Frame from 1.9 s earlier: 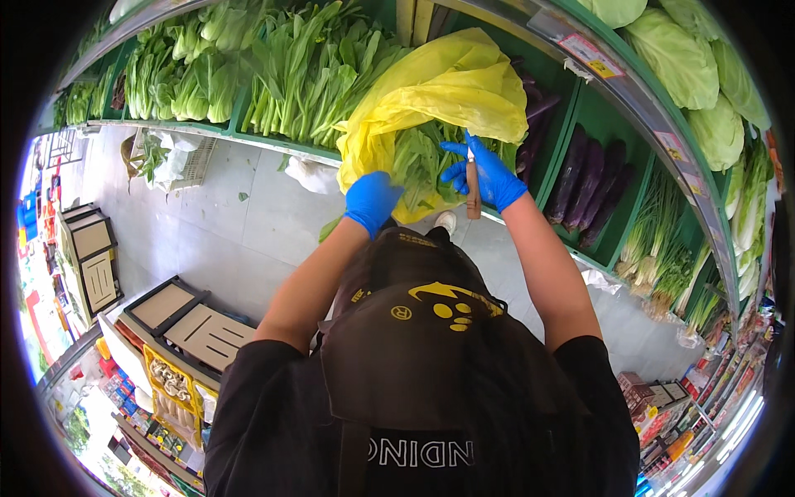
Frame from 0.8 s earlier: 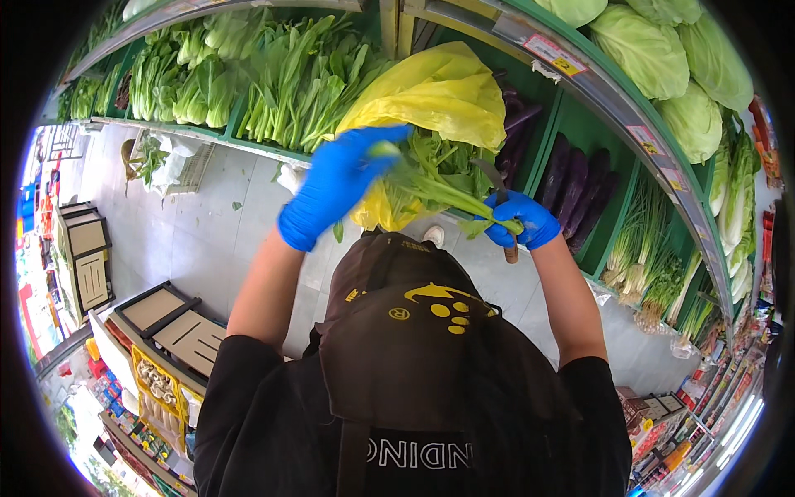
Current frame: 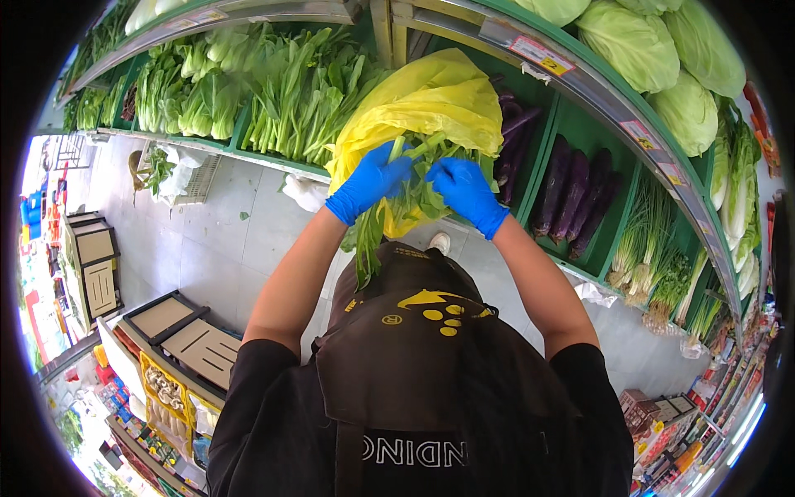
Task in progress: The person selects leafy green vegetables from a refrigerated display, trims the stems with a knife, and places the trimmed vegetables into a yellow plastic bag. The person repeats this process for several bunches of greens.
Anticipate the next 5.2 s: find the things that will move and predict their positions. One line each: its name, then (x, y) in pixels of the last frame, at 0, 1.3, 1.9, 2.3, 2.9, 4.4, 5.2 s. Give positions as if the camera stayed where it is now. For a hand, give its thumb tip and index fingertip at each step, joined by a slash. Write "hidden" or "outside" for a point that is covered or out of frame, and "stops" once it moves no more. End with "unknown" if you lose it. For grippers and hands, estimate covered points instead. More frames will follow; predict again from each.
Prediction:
curved knife with wooden handle: hidden (439, 186) (404, 169) (457, 155) (383, 183) (529, 261) (465, 167)
yellow plastic bag of greens: (416, 128) (416, 128) (416, 128) (416, 128) (404, 140) (416, 131) (416, 131)
bunch of leafy green stalks: (375, 209) (349, 224) (324, 236) (337, 209) (280, 221) (363, 217) (365, 248)
left hand: (413, 160)/(413, 159) (363, 192)/(369, 170) (333, 201)/(339, 184) (381, 192)/(386, 185) (338, 198)/(342, 191) (412, 233)/(439, 216) (398, 228)/(393, 211)
right hand: (438, 168)/(436, 172) (435, 192)/(429, 190) (388, 171)/(395, 177) (447, 156)/(454, 146) (371, 193)/(388, 184) (519, 272)/(503, 265) (459, 173)/(463, 169)

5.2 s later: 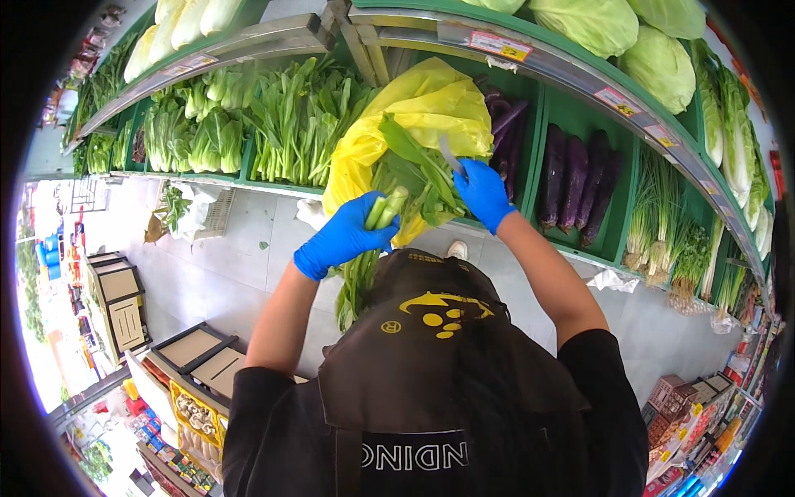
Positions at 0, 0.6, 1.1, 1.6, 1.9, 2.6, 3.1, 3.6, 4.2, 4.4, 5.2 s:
curved knife with wooden handle: (458, 169) (433, 204) (457, 217) (475, 227) (485, 254) (488, 252) (454, 216) hidden hidden hidden (400, 212)
yellow plastic bag of greens: (410, 137) (410, 137) (410, 137) (410, 137) (410, 137) (410, 137) (410, 137) (406, 152) stops
bunch of leafy green stalks: (365, 255) (381, 247) (354, 239) (245, 147) (302, 125) (311, 132) (305, 125) hidden hidden hidden hidden
left hand: (396, 233)/(390, 219) (428, 211)/(410, 195) (390, 213)/(378, 191) (304, 199)/(303, 197) (312, 176)/(319, 174) (309, 180)/(302, 176) (345, 183)/(321, 164) (340, 184)/(324, 155) (385, 190)/(360, 166) (386, 186)/(361, 167) (376, 191)/(372, 176)
right hand: (453, 175)/(457, 172) (434, 211)/(437, 207) (457, 206)/(458, 204) (470, 235)/(473, 236) (476, 262)/(477, 261) (477, 257)/(476, 256) (457, 221)/(453, 210) (435, 126)/(428, 116) (446, 147)/(437, 135) (412, 195)/(410, 190) (376, 183)/(395, 175)

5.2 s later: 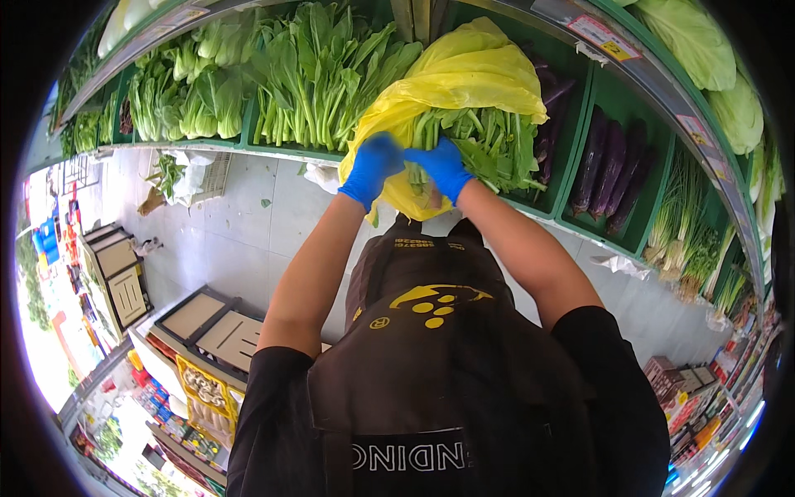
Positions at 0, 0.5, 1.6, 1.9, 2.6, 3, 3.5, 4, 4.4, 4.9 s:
curved knife with wooden handle: (430, 184) (438, 184) (525, 180) (544, 176) (538, 215) (592, 276) (578, 231) (539, 167) (510, 168) (487, 92)
yellow plastic bag of greens: (445, 114) (454, 114) (481, 109) (468, 107) (484, 114) (476, 111) stops
bunch of leafy green stalks: hidden hidden hidden hidden (505, 164) (544, 196) (465, 163) (376, 188) (401, 200) (366, 164)
left hand: (403, 158)/(398, 141) (393, 141)/(393, 136) (400, 119)/(389, 100) (418, 131)/(408, 127) (509, 221)/(506, 203) (416, 85)/(417, 73) (518, 232)/(543, 207) (451, 182)/(446, 149) (477, 170)/(466, 156) (443, 107)/(447, 121)
right hand: (406, 151)/(424, 141) (415, 148)/(429, 138) (505, 142)/(510, 129) (544, 134)/(535, 136) (527, 198)/(520, 199) (592, 265)/(575, 261) (560, 237)/(551, 228) (515, 137)/(517, 133) (490, 145)/(489, 149) (481, 99)/(483, 90)

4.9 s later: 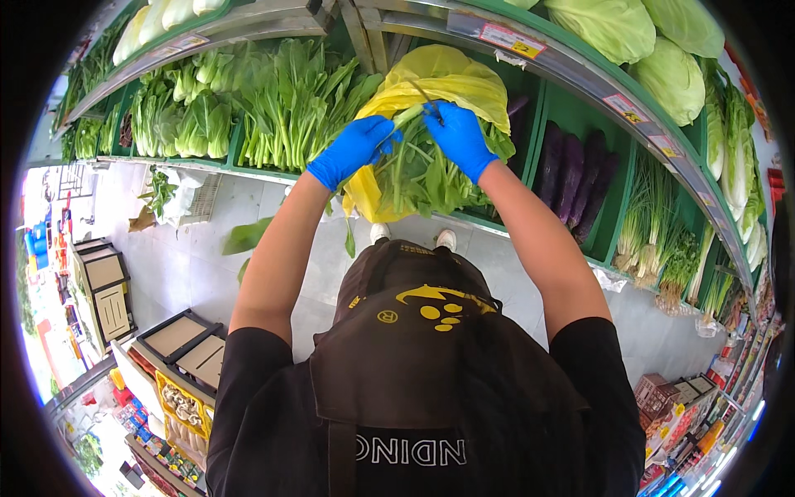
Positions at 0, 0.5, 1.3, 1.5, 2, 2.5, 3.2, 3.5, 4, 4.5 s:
curved knife with wooden handle: (434, 112) (430, 129) (425, 155) (424, 165) (422, 189) (481, 201) (424, 178) (403, 170) (442, 172) (488, 183)
bunch of leafy green stalks: (325, 180) (356, 232) (338, 220) (326, 235) (303, 240) (367, 177) (362, 204) (362, 221) (368, 215) (297, 212)
left hand: (391, 126)/(397, 140) (407, 163)/(405, 167) (367, 166)/(371, 157) (352, 182)/(355, 174) (363, 205)/(364, 192) (433, 184)/(448, 170) (388, 163)/(385, 154) (398, 188)/(394, 172) (394, 181)/(395, 171) (255, 165)/(266, 153)
right hand: (428, 118)/(431, 111) (422, 172)/(421, 171) (415, 164)/(419, 165) (400, 203)/(412, 198) (405, 187)/(411, 183) (467, 184)/(461, 180) (417, 160)/(412, 142) (411, 179)/(405, 165) (448, 180)/(444, 168) (473, 180)/(482, 175)

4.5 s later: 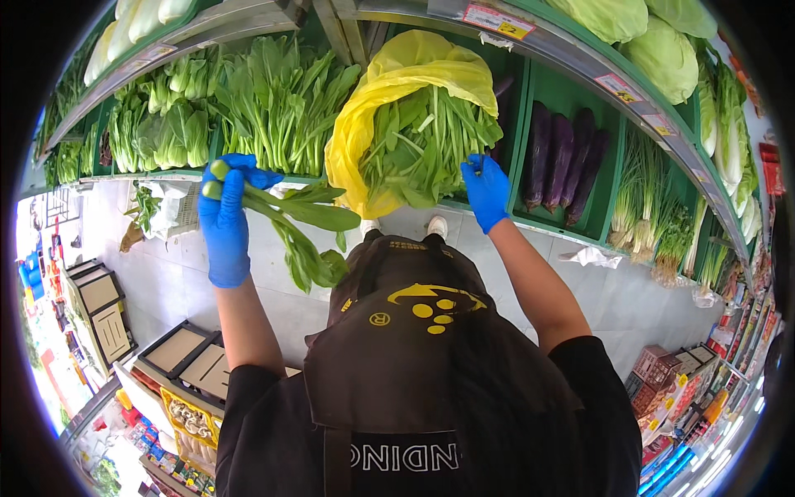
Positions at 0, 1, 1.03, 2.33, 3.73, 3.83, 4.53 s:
curved knife with wooden handle: (478, 169) (532, 232) (535, 236) (499, 184) (546, 214) (542, 206) (450, 209)
bunch of leafy green stalks: (283, 217) (320, 198) (321, 195) (309, 212) (358, 163) (348, 177) (355, 240)
left hand: (235, 173)/(245, 159) (397, 181)/(402, 164) (396, 178)/(401, 162) (225, 213)/(221, 186) (433, 152)/(435, 137) (415, 170)/(420, 153) (412, 233)/(413, 188)
right hand: (462, 167)/(471, 161) (530, 216)/(504, 222) (534, 225)/(509, 230) (484, 165)/(491, 159) (538, 208)/(518, 198) (532, 201)/(514, 194) (431, 187)/(429, 228)

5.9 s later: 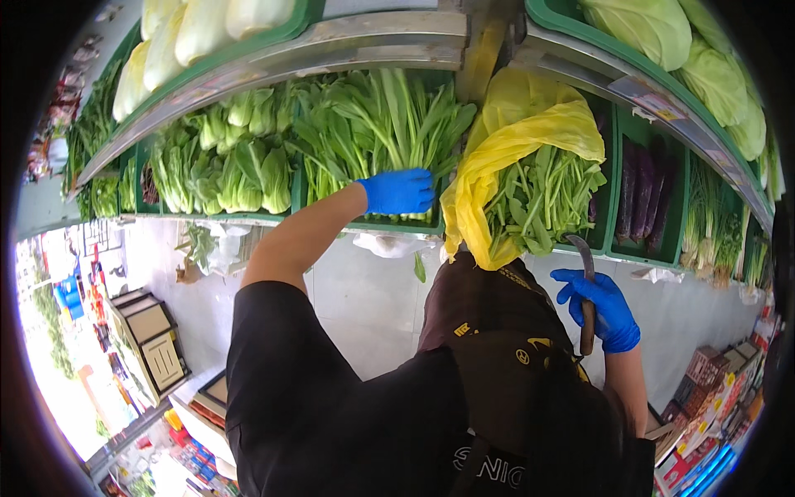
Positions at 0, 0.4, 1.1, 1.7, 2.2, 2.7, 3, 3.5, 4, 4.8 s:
curved knife with wooden handle: (588, 292) (590, 305) (616, 288) (617, 296) (587, 244) (570, 243) (582, 258) hidden hidden (547, 216)
bunch of leafy green stalks: hidden hidden hidden hidden (543, 197) (530, 201) (538, 198) (553, 242) (469, 292) (462, 271)
left hand: (412, 201)/(426, 200) (389, 220)/(427, 213) (387, 163)/(370, 158) (515, 219)/(516, 210) (545, 194)/(538, 202) (546, 220)/(549, 218) (557, 231)/(565, 216) (546, 289)/(545, 257) (503, 270)/(501, 257) (503, 261)/(513, 241)
right hand: (580, 280)/(560, 277) (586, 289)/(569, 285) (610, 274)/(593, 273) (606, 288)/(598, 283) (578, 232)/(567, 232) (557, 246)/(561, 226) (562, 253)/(561, 244) (564, 276)/(563, 270) (548, 230)/(555, 218) (539, 215)/(536, 209)

